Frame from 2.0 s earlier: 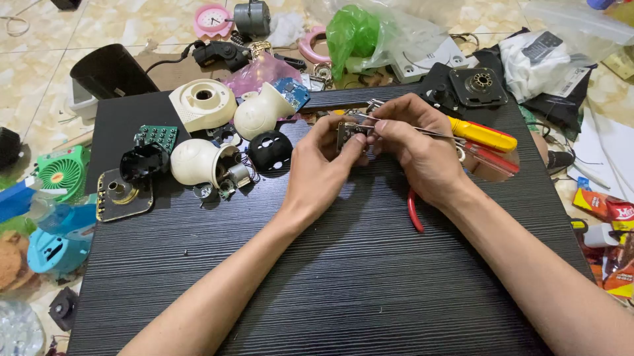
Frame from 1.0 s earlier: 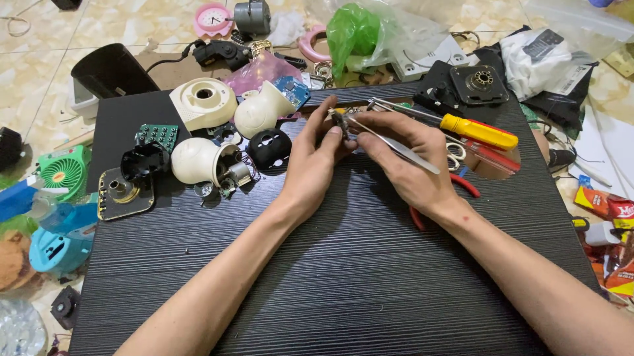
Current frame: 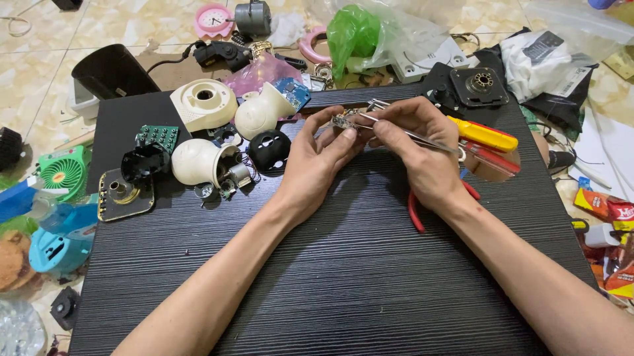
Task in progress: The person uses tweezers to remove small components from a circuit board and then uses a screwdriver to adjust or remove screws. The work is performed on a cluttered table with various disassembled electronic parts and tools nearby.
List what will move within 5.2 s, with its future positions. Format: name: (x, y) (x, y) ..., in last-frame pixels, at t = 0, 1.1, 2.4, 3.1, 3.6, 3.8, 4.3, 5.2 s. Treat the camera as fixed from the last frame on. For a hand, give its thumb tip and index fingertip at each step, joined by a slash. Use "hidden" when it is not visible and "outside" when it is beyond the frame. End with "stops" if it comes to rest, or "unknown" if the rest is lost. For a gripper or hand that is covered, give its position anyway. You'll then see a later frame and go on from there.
metal tweezers: (406, 133) (408, 132) (409, 132) (399, 135) (406, 133) (403, 143) (389, 154) (414, 130)
left hand: (354, 132)/(344, 109) (359, 135)/(338, 117) (348, 124)/(343, 113) (346, 124)/(341, 117) (350, 124)/(348, 107) (344, 122)/(343, 111) stops
right hand: (373, 123)/(377, 114) (372, 124)/(374, 121) (378, 117)/(383, 120) (371, 125)/(377, 121) (373, 128)/(379, 121) (362, 135)/(371, 127) (355, 137)/(360, 136) (379, 108)/(380, 108)

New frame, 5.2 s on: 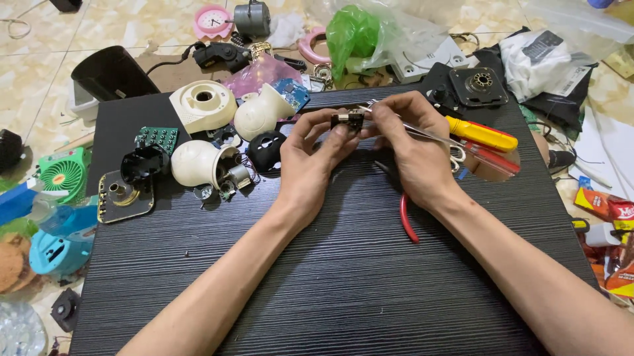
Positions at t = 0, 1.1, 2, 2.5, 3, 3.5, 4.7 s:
small dark circuit board: (348, 120) (336, 117) (343, 129) (343, 130) (342, 133) (341, 130) (341, 121)
metal tweezers: (411, 130) (401, 139) (404, 128) (399, 130) (396, 135) (395, 133) (407, 121)
left hand: (341, 127)/(336, 114) (330, 126)/(326, 104) (342, 122)/(343, 113) (332, 126)/(332, 124) (334, 128)/(334, 128) (332, 125)/(329, 124) (332, 120)/(324, 114)
right hand: (377, 108)/(377, 108) (370, 118)/(370, 114) (373, 126)/(379, 118) (365, 129)/(372, 121) (362, 134)/(369, 128) (365, 126)/(372, 123) (370, 115)/(377, 115)

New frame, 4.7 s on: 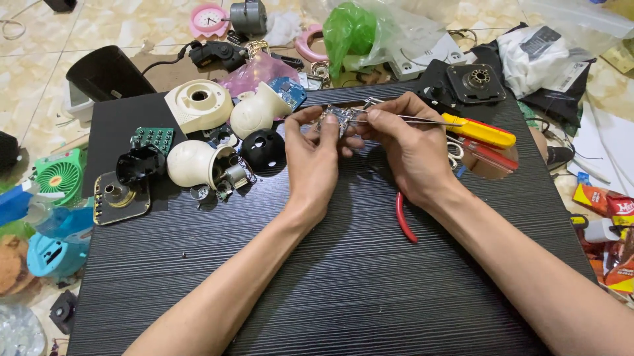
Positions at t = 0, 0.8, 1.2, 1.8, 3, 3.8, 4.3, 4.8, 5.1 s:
small dark circuit board: (338, 119) (344, 123) (348, 123) (342, 122) (329, 118) (315, 122) (317, 122) (331, 121) (335, 121)
metal tweezers: (404, 119) (405, 118) (407, 118) (403, 120) (401, 118) (372, 156) (387, 134) (393, 135) (393, 135)
red-handled pliers: (404, 202) (404, 202) (404, 202) (404, 202) (404, 202) (404, 202) (404, 202) (393, 183) (378, 152)
left hand: (329, 118)/(321, 112) (337, 120)/(336, 115) (340, 119)/(343, 116) (334, 120)/(334, 115) (333, 121)/(320, 125) (319, 120)/(319, 119) (323, 120)/(323, 119) (331, 121)/(333, 119) (338, 130)/(333, 124)
right hand: (367, 112)/(374, 113) (371, 114)/(377, 111) (372, 113)/(378, 110) (368, 110)/(374, 109) (361, 112)/(371, 107) (380, 128)/(361, 132) (416, 140)/(407, 125) (372, 172)/(385, 158) (368, 146)/(371, 130)

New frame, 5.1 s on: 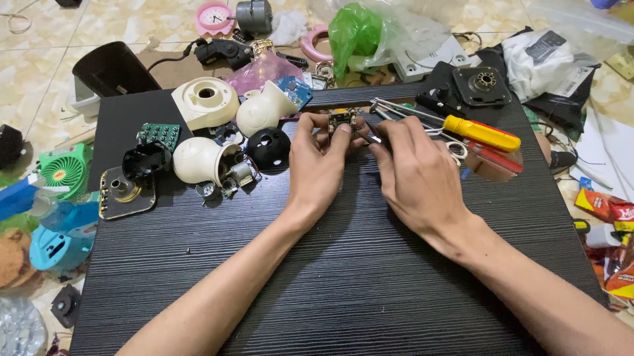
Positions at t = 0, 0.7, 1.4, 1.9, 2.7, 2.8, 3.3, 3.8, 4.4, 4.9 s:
small dark circuit board: (342, 120) (343, 121) (341, 119) (342, 124) (345, 125) (341, 124) (332, 120) (321, 122) (328, 119) (328, 119)
red-handled pliers: (386, 150) (382, 143) (379, 145) (381, 148) (384, 146) (382, 147) (379, 139) (374, 128) (376, 139) (377, 141)
left hand: (345, 128)/(340, 123) (343, 128)/(332, 123) (341, 131)/(336, 119) (346, 136)/(342, 123) (344, 135)/(342, 119) (339, 132)/(337, 115) (334, 126)/(327, 115) (323, 127)/(315, 115) (331, 127)/(321, 115) (331, 124)/(320, 116)
right hand: (375, 145)/(378, 129) (379, 147)/(366, 118) (369, 146)/(356, 122) (375, 149)/(362, 131) (379, 144)/(361, 126) (376, 143)/(359, 125) (373, 139)/(360, 117) (364, 128)/(351, 103) (364, 138)/(367, 126) (364, 136)/(364, 129)

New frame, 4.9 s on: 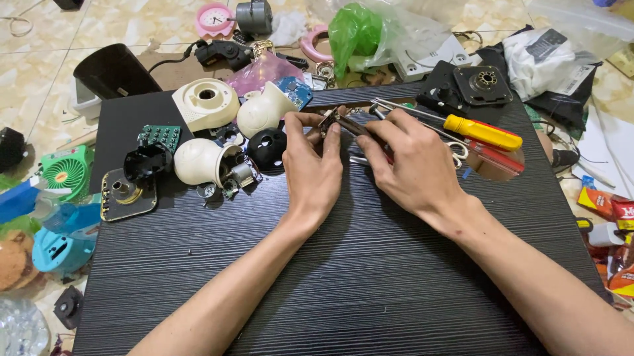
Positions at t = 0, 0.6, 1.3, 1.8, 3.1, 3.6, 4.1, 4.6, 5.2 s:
left hand: (330, 125)/(320, 118) (337, 130)/(327, 120) (336, 124)/(328, 115) (328, 122)/(326, 118) (341, 122)/(339, 103) (341, 125)/(342, 109) (344, 128)/(347, 113) (346, 124)/(351, 110) (355, 127)/(349, 102)
right hand: (364, 137)/(364, 130) (366, 141)/(367, 137) (367, 139)/(370, 129) (366, 142)/(370, 135) (359, 138)/(356, 118) (360, 143)/(355, 139) (370, 145)/(364, 142) (370, 142)/(365, 139) (369, 143)/(365, 132)

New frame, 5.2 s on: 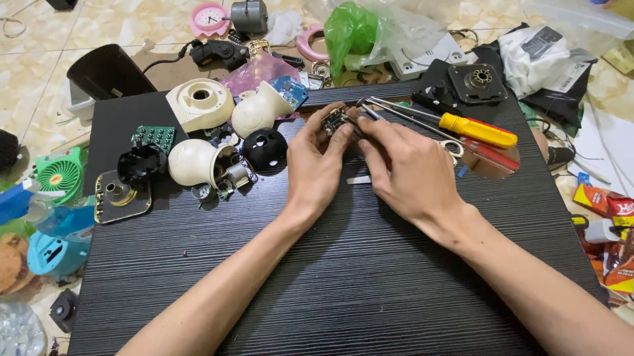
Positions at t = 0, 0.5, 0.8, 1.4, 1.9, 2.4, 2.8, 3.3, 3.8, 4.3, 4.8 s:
small dark circuit board: (334, 121) (335, 120) (334, 122) (334, 121) (331, 125) (326, 120) (326, 123) (324, 121) (320, 118) (318, 121) (313, 121)
red-handled pliers: (374, 144) (380, 145) (376, 144) (377, 144) (376, 147) (374, 145) (373, 146) (368, 142) (364, 139) (359, 141) (353, 141)
left hand: (349, 125)/(343, 100) (347, 124)/(344, 104) (341, 126)/(339, 106) (345, 125)/(344, 104) (340, 129)/(339, 108) (341, 124)/(336, 104) (336, 123)/(329, 99) (336, 121)/(329, 108) (330, 119)/(328, 109) (328, 119)/(326, 115) (324, 126)/(320, 131)
right hand: (364, 141)/(359, 130) (365, 140)/(353, 128) (362, 142)/(351, 129) (363, 138)/(351, 128) (360, 140)/(348, 130) (359, 139)/(348, 127) (359, 140)/(351, 124) (353, 134)/(353, 120) (351, 136)/(353, 125) (348, 138)/(353, 130) (338, 135)/(348, 130)

